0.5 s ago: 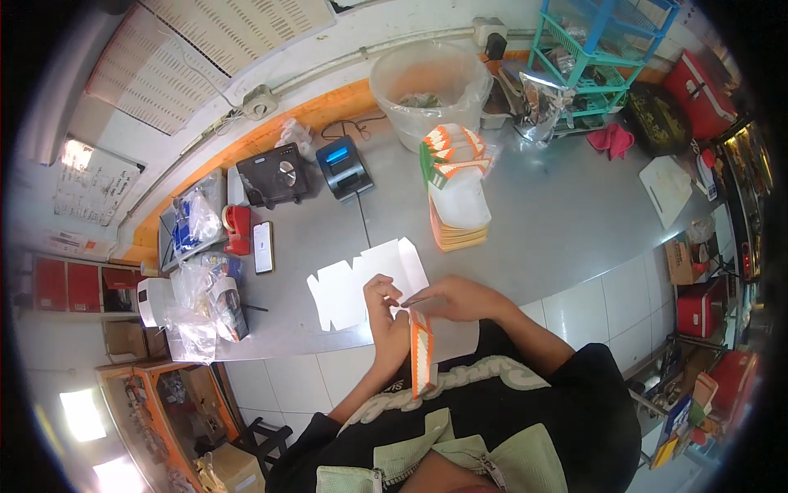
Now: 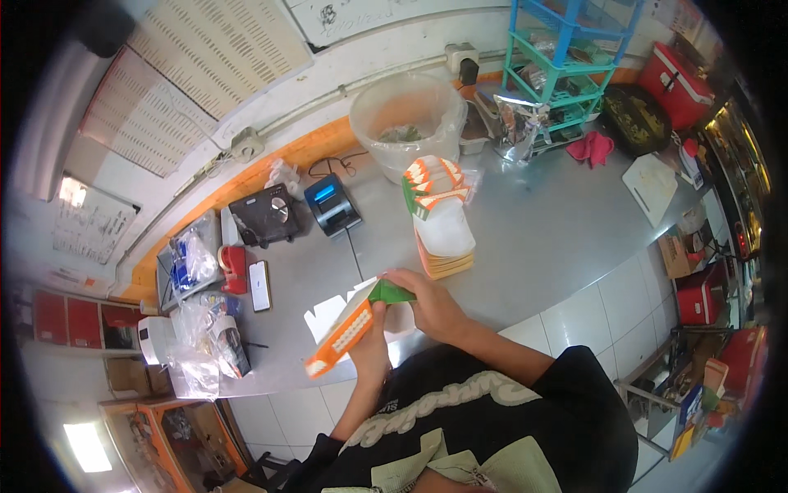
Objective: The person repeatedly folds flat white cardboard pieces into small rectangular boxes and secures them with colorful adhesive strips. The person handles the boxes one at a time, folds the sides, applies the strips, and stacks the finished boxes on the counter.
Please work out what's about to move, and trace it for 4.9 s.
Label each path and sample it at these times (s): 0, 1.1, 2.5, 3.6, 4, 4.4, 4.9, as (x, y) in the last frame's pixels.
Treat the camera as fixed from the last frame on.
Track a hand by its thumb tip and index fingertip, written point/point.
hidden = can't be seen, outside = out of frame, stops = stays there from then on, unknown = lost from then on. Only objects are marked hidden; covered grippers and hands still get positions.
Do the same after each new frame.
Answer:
white cardboard box with orange and green print: (367, 320) (423, 289) (434, 210) stops
white cardboard box blank: (335, 314) (335, 314) (335, 314) (349, 325) (347, 321) (333, 324) (348, 348)
left hand: (382, 302)/(371, 294) (388, 337)/(381, 318) (431, 231)/(409, 195) (329, 337)/(314, 335) (347, 343)/(322, 340) (317, 348)/(303, 338) (361, 312)/(359, 299)
right hand: (403, 297)/(391, 277) (431, 266)/(424, 254) (451, 193)/(453, 191) (418, 314)/(416, 291) (408, 299)/(409, 270) (398, 286)/(395, 270) (381, 303)/(377, 303)

